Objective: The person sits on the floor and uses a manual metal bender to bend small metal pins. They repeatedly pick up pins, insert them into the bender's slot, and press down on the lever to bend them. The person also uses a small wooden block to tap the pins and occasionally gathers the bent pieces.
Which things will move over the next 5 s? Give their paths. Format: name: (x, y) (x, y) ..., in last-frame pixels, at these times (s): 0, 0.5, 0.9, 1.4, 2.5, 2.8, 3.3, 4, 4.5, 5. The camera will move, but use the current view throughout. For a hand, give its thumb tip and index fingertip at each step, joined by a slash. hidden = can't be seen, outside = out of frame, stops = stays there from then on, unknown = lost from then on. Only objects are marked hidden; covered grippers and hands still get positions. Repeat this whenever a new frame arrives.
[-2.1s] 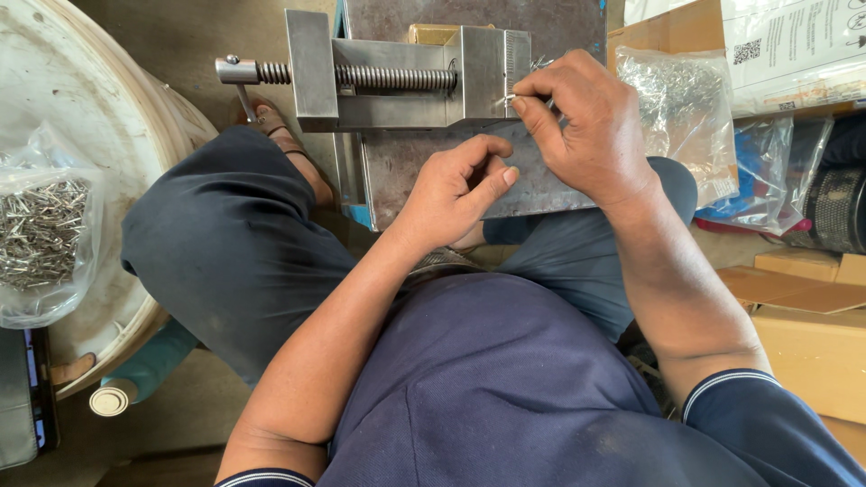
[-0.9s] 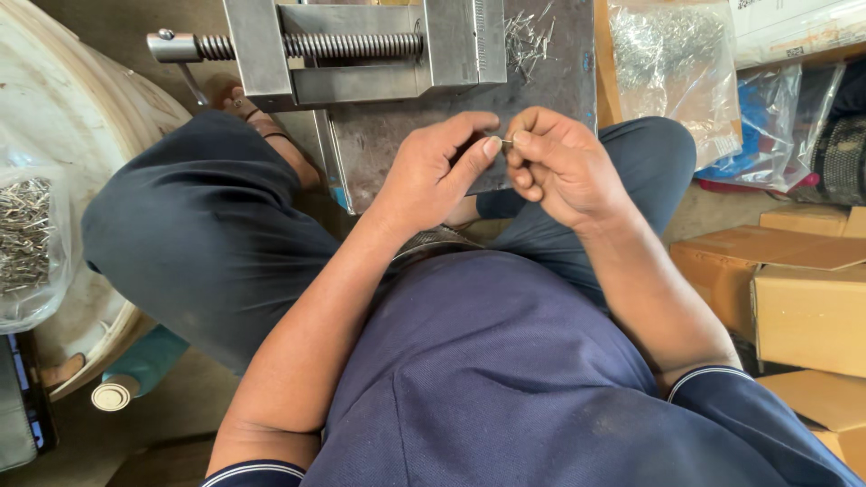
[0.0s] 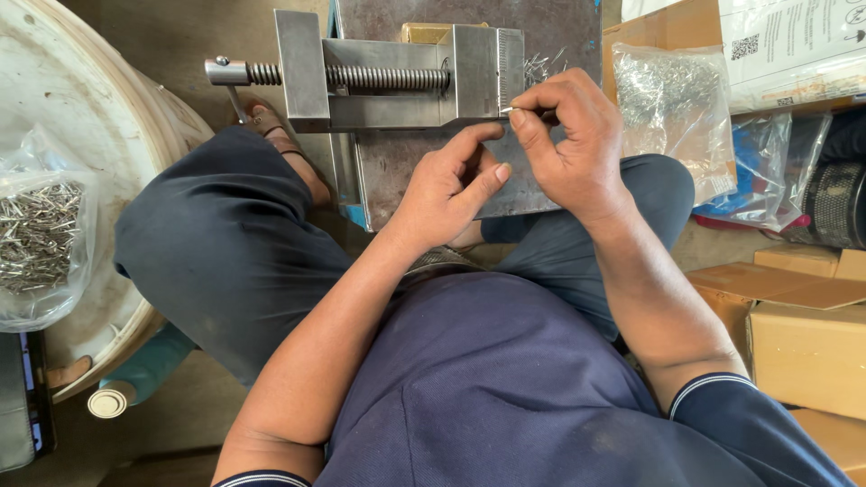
small metal pin: hidden hidden hidden (561, 135) (522, 177) (512, 173) (515, 113) hidden hidden hidden
small metal pin: hidden hidden hidden hidden hidden hidden hidden hidden (542, 136) (514, 168)
left hand: (505, 172)/(502, 134) (504, 174)/(500, 137) (508, 170)/(507, 142) (505, 169)/(503, 144) (522, 180)/(521, 174) (508, 175)/(506, 188) (506, 183)/(505, 145) (503, 178)/(502, 148) (504, 175)/(504, 155) (511, 179)/(508, 175)
right hand: (514, 108)/(520, 102) (578, 94)/(581, 85) (556, 122)/(556, 112) (564, 140)/(568, 130) (534, 173)/(530, 174) (516, 177)/(525, 170) (525, 114)/(533, 105) (559, 104)/(563, 94) (548, 139)/(549, 134) (527, 166)/(522, 167)

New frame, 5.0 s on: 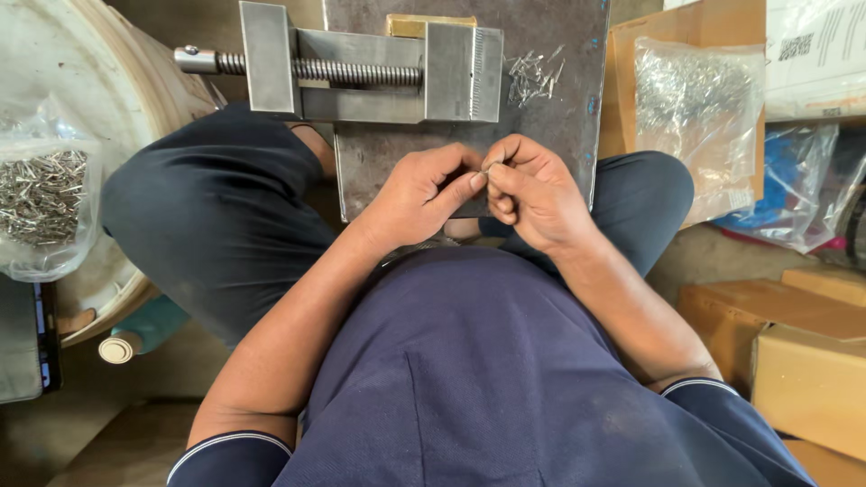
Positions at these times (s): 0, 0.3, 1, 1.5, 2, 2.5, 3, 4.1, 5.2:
small metal pin: (487, 169) (478, 171) (475, 124) (471, 124) hidden hidden hidden hidden hidden
small metal pin: hidden hidden hidden hidden hidden hidden (545, 113) (542, 162) (490, 108)
left hand: (481, 180)/(481, 176) (476, 181)/(475, 189) (474, 181)/(480, 141) (475, 180)/(484, 138) (469, 183)/(476, 148) (467, 179)/(474, 151) (469, 179)/(476, 152) (481, 180)/(485, 157) (475, 179)/(482, 137)
right hand: (501, 168)/(497, 168) (486, 171)/(491, 167) (484, 123)/(489, 117) (479, 122)/(480, 115) (593, 108)/(596, 99) (566, 111)/(569, 98) (548, 119)/(551, 112) (539, 162)/(543, 162) (501, 108)/(509, 102)

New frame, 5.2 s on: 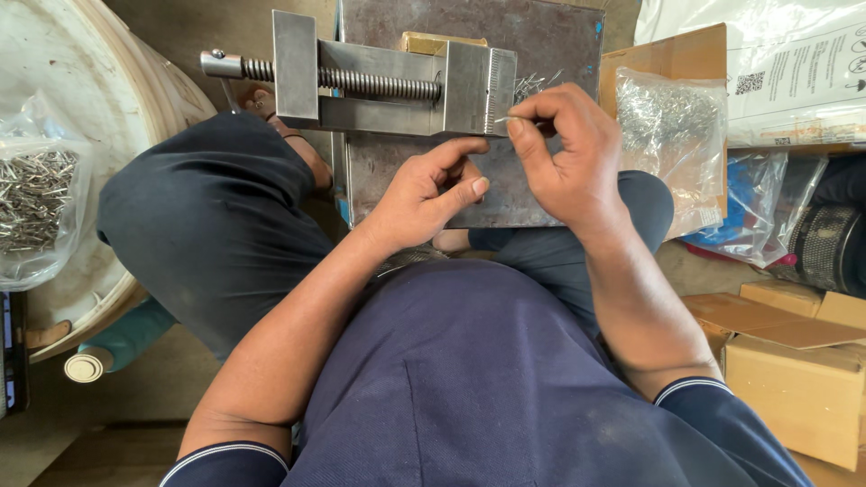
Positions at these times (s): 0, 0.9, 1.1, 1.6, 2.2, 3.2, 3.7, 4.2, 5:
small metal pin: (505, 119) (493, 130) (494, 130) (494, 129) (489, 133) hidden hidden hidden hidden
small metal pin: hidden hidden hidden hidden hidden (543, 136) (504, 169) (499, 170) (496, 170)
left hand: (484, 187)/(489, 147) (487, 188)/(491, 148) (486, 189)/(491, 149) (486, 189)/(491, 149) (485, 193)/(490, 149) (485, 192)/(490, 162) (495, 198)/(494, 184) (493, 200)/(497, 189) (489, 183)/(484, 185)
right hand: (515, 119)/(522, 114) (501, 128)/(509, 125) (503, 128)/(509, 125) (501, 128)/(508, 125) (498, 129)/(500, 116) (545, 140)/(549, 131) (511, 164)/(518, 160) (503, 174)/(512, 170) (507, 175)/(513, 171)

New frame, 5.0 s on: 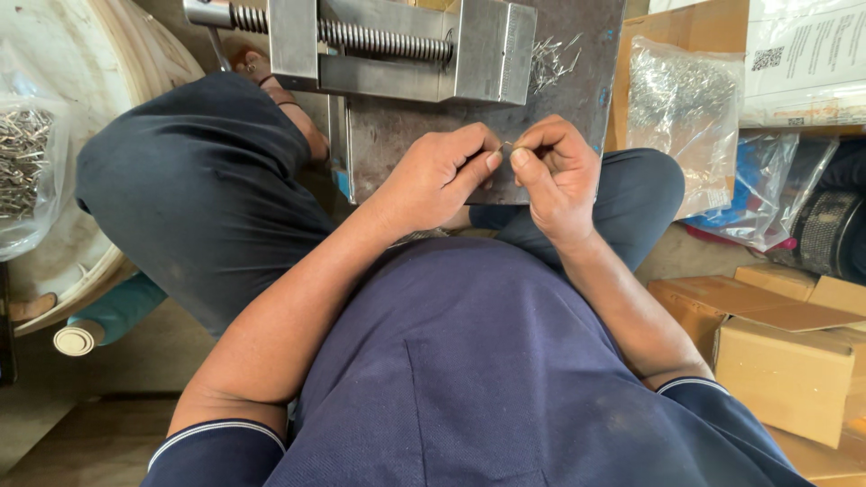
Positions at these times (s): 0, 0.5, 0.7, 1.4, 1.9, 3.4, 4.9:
steel vise screw with sliding handle: (207, 12) (207, 12) (207, 12) (207, 12) (207, 12) (207, 12) (221, 33)
small metal pin: (506, 146) (504, 153) (509, 148) (511, 99) (513, 99) hidden hidden
left hand: (498, 159)/(493, 162) (502, 168)/(492, 166) (501, 166)/(499, 153) (500, 168)/(504, 120) (501, 168)/(505, 120) outside outside/(251, 17)
right hand: (518, 151)/(523, 147) (513, 154)/(516, 145) (516, 145)/(524, 141) (519, 96)/(527, 91) (516, 99)/(523, 89) (551, 149)/(554, 139) (458, 99)/outside

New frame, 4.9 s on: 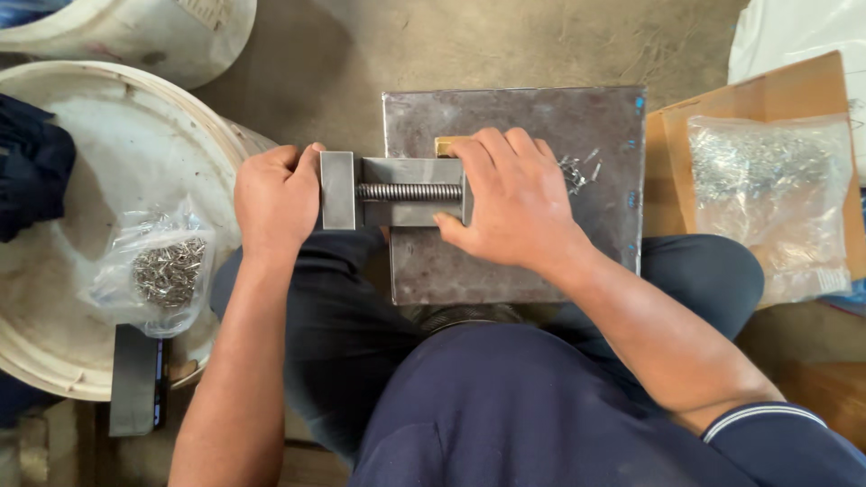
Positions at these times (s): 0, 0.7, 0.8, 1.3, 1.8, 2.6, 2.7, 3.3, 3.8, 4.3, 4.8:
brass-colored rectangular block: (452, 145) (452, 145) (452, 145) (486, 94) (552, 117) (543, 122) (533, 121) (505, 137) (493, 164) hidden hidden
left hand: (316, 141)/(302, 181) (287, 154)/(278, 160) (272, 183)/(254, 178) (360, 268)/(348, 260) (482, 222)/(484, 123) (495, 223)/(476, 121) (495, 223)/(473, 134) (486, 217)/(471, 149) (466, 212)/(463, 146) stops
right hand: (442, 218)/(449, 147) (426, 157)/(415, 118) (419, 127)/(416, 133) (454, 88)/(465, 76) (593, 30)/(579, 70) (592, 39)/(569, 96) (583, 43)/(557, 96) (522, 68)/(516, 113) (523, 95)/(513, 146) (511, 128)/(511, 160) (536, 166)/(526, 185)

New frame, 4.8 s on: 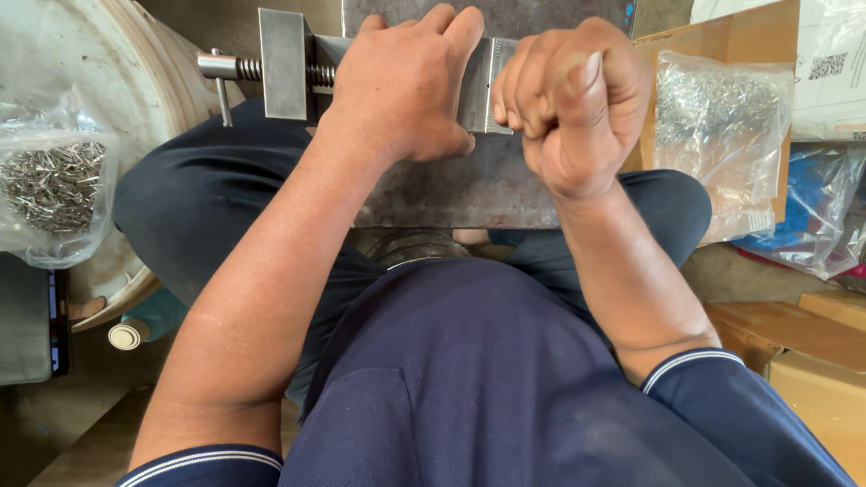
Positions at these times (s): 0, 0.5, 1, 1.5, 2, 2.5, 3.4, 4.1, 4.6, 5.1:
brass-colored rectangular block: hidden hidden hidden hidden hidden hidden (543, 56) (498, 8) (417, 11) hidden
left hand: (457, 144)/(457, 49) (472, 148)/(460, 43) (489, 156)/(457, 43) (471, 147)/(459, 43) (475, 151)/(455, 46) (490, 156)/(462, 53) (488, 162)/(473, 49) (510, 127)/(465, 44) (505, 85)/(470, 54) (500, 57)/(481, 51)
right hand: (575, 73)/(545, 104) (576, 75)/(542, 105) (637, 79)/(585, 112) (575, 98)/(542, 135) (574, 79)/(537, 117) (589, 35)/(545, 89) outside/(540, 44) outside (414, 2)/outside outside

